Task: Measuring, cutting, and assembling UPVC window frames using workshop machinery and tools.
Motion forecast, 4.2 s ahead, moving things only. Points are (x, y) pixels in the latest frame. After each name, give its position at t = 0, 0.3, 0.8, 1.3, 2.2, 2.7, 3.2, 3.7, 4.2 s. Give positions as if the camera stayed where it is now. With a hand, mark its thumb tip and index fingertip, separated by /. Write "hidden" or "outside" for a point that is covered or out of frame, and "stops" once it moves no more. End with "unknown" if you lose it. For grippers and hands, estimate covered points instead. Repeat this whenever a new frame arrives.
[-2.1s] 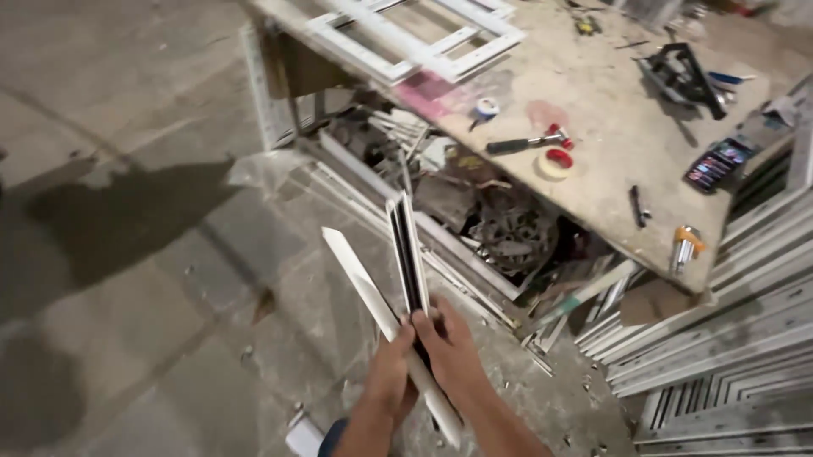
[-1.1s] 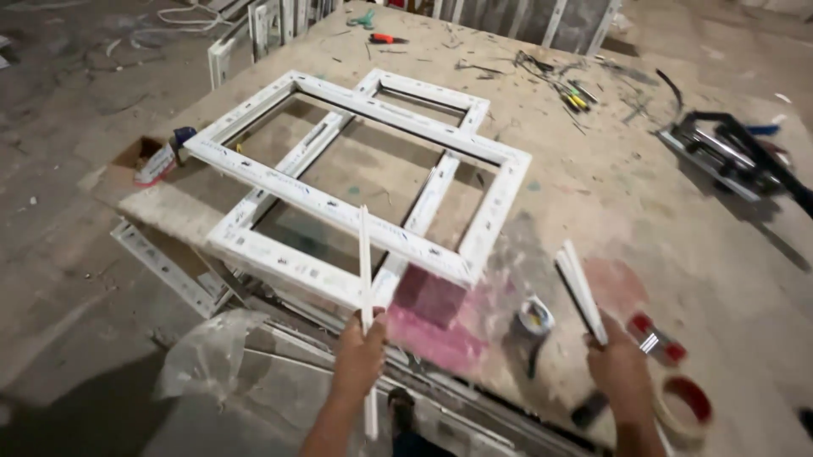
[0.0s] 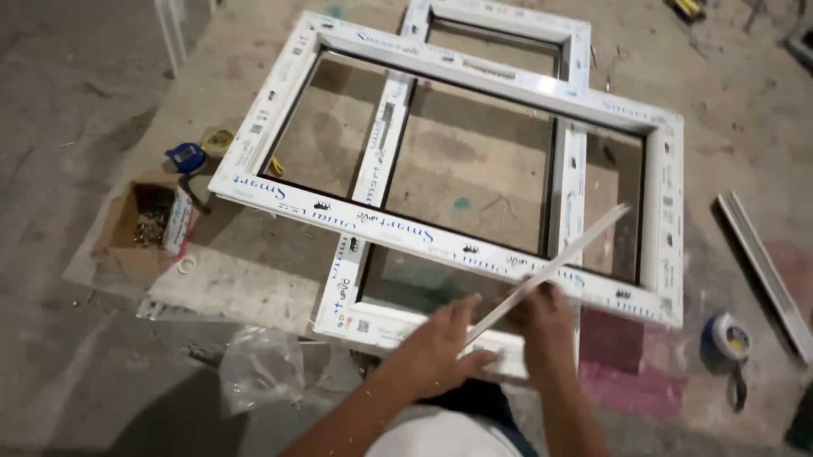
short white glazing bead: (533, 284) (614, 261) (564, 251) (653, 240) stops
blue and white tape measure: (727, 339) (727, 339) (727, 339) (764, 277) (751, 282) (604, 302) (750, 318) (736, 304) (740, 329)
white UPVC window frame: (455, 171) (455, 171) (455, 171) (455, 171) (489, 155) (455, 188) stops
left hand: (484, 352)/(469, 301) (438, 357)/(433, 306) (451, 350)/(451, 296) (447, 353)/(441, 302) (536, 287)/(518, 236) (505, 283)/(494, 279) (330, 221)/(340, 209) (427, 253)/(427, 238) (364, 247)/(370, 244)
right hand: (531, 286)/(524, 278) (619, 257)/(609, 256) (603, 255)/(611, 241) (753, 268)/(771, 251) (772, 277)/(736, 261) (595, 307)/(592, 291) (714, 315)/(721, 310) (704, 307)/(708, 301) (699, 326)/(711, 319)

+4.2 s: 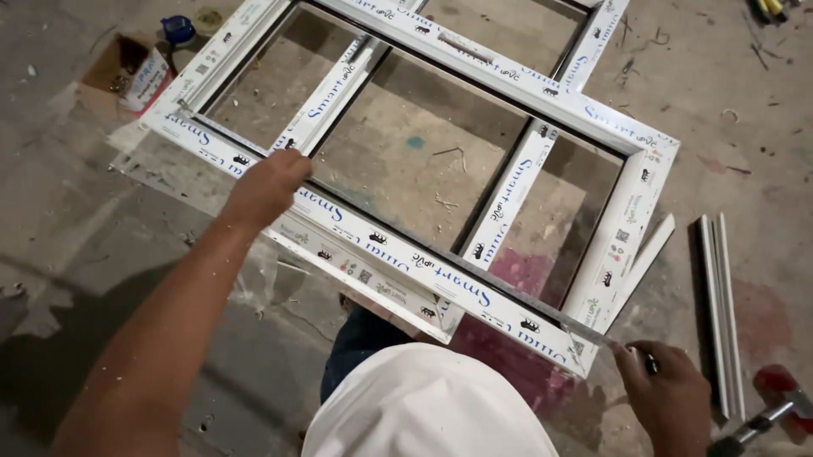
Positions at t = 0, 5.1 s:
blue and white tape measure: (645, 362) (639, 293)
right hand: (618, 347)/(636, 345) (610, 284)/(629, 279)

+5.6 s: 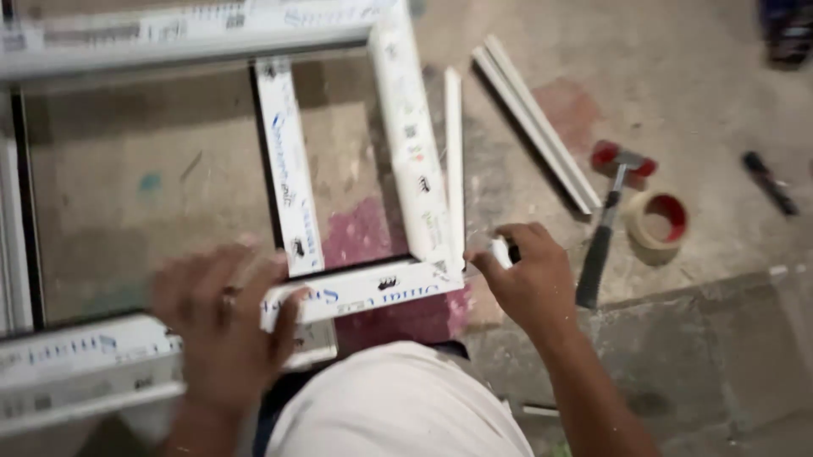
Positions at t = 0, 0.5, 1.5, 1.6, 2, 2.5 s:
blue and white tape measure: (503, 251) (589, 264) hidden hidden hidden hidden
left hand: (292, 291)/(270, 267) (424, 263)/(439, 250) outside outside outside outside
right hand: (469, 255)/(495, 236) (533, 286)/(578, 288) outside outside outside outside

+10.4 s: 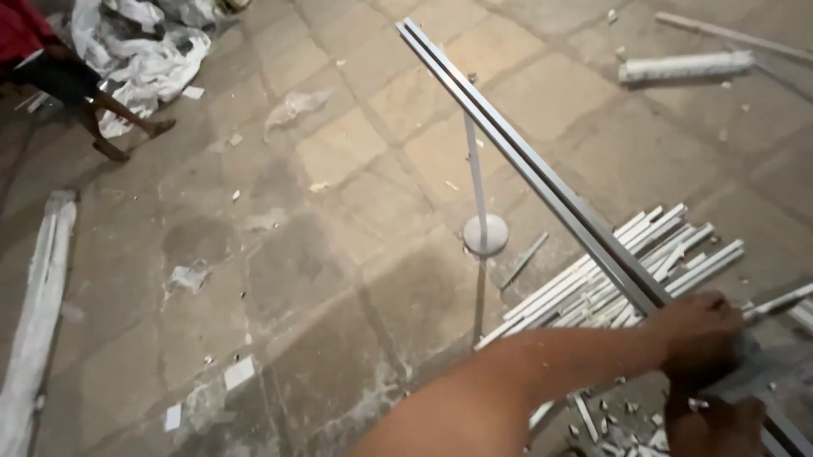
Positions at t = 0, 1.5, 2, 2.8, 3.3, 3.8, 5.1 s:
grey metal length stop: (752, 371) hidden hidden hidden (744, 255) stops

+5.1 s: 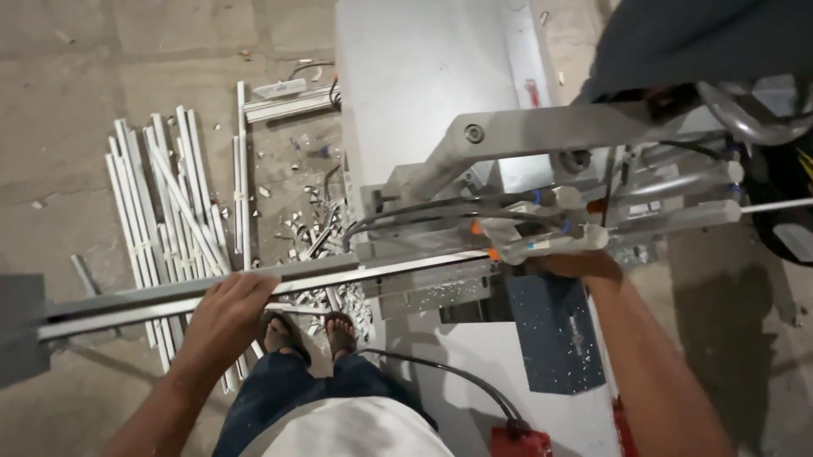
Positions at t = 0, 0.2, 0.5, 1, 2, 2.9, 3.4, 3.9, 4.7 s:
long white glazing bead: (476, 255) (469, 252) (490, 261) (485, 267) (480, 250) (570, 266) (550, 278) (543, 292) (586, 292)
left hand: (262, 309)/(274, 279) (246, 299)/(262, 272) (215, 282)/(231, 256) (215, 282)/(237, 252) (400, 272)/(390, 253) (404, 272)/(397, 252) (341, 270)/(345, 249) (248, 278)/(248, 267) (285, 295)/(288, 266)
right hand: (530, 246)/(532, 232) (494, 234)/(495, 220) (408, 215)/(405, 202) (400, 230)/(395, 217) (519, 217)/(518, 202) outside (687, 454)/outside unknown

